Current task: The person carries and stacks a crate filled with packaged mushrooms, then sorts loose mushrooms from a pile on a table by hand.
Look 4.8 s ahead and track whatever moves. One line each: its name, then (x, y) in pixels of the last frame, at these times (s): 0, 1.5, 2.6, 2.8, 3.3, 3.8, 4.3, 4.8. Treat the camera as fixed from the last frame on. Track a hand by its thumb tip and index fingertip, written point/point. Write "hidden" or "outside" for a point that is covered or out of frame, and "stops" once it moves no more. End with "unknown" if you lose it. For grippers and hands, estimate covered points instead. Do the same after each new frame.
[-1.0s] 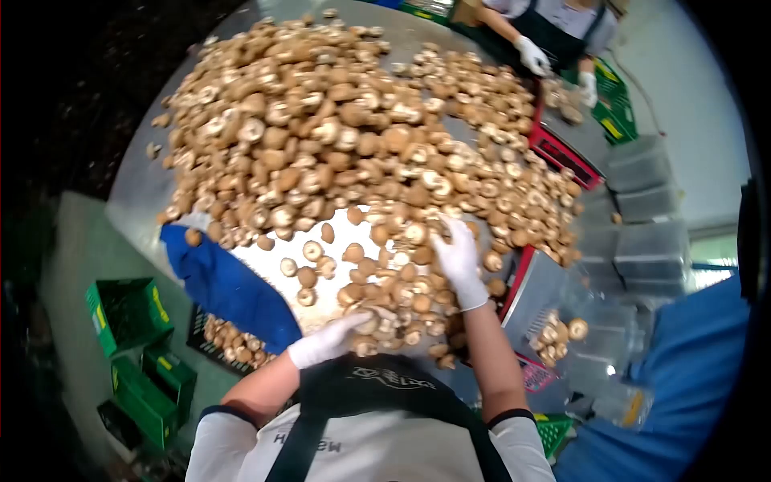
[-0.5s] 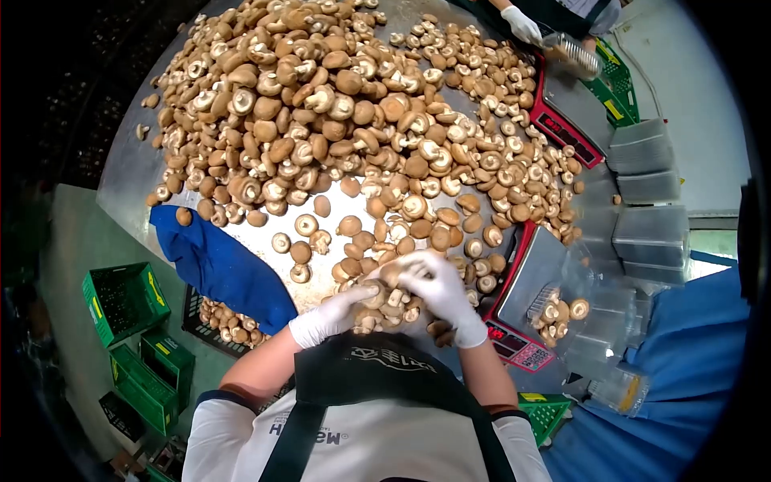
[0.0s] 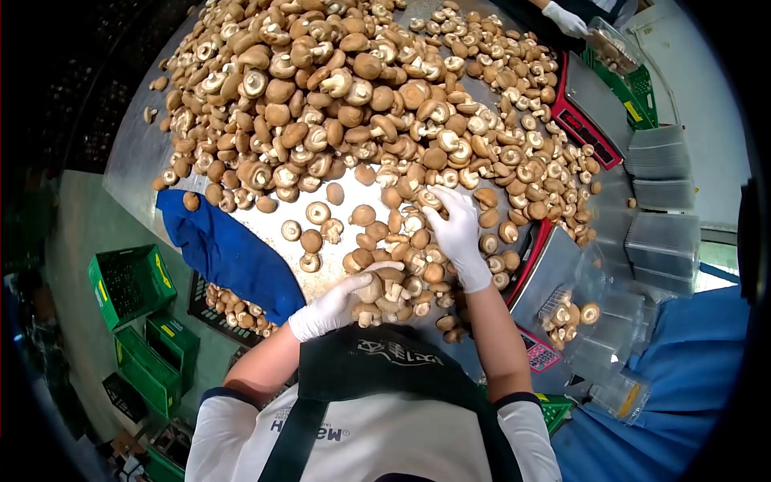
bunch of shiitake mushrooms: (383, 299) (371, 312) (364, 307) (359, 307) (362, 324) (370, 322) (374, 310) (383, 300)
brown shiitake mushroom: hidden (402, 203) (423, 233) hidden hidden hidden hidden hidden
large shiitake mushroom with white underside: hidden hidden hidden hidden hidden hidden (471, 209) (457, 253)
left hand: (371, 275)/(399, 268) (359, 300)/(387, 297) (350, 290)/(376, 290) (351, 292)/(373, 297) (363, 310)/(387, 311) (369, 308)/(391, 315) (371, 295)/(393, 298) (375, 278)/(396, 283)
right hand: (429, 211)/(433, 192) (411, 207)/(406, 190) (440, 214)/(413, 213) (395, 203)/(398, 198) (324, 230)/(325, 221) (443, 229)/(450, 215) (475, 202)/(474, 197) (475, 245)/(463, 235)

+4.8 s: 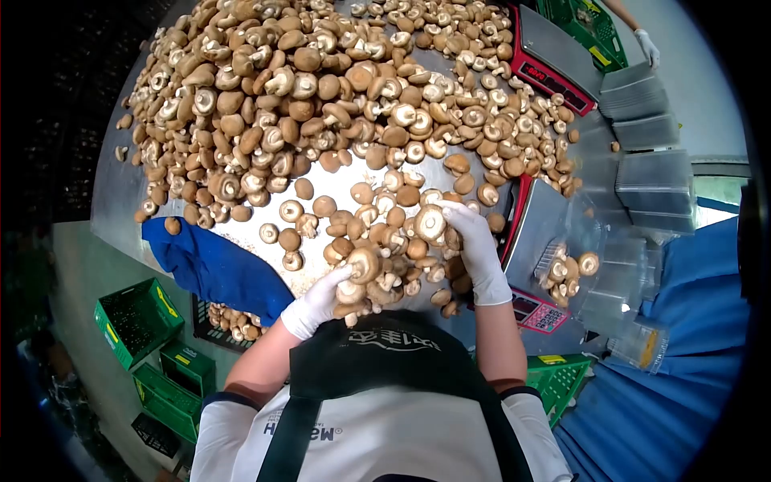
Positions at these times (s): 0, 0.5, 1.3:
large shiitake mushroom with white underside: (430, 223) (365, 250) (470, 174)
left hand: (352, 263)/(376, 265) (356, 283)/(381, 287) (346, 267)/(373, 269)
right hand: (446, 211)/(434, 203) (380, 248)/(364, 237) (467, 186)/(474, 167)

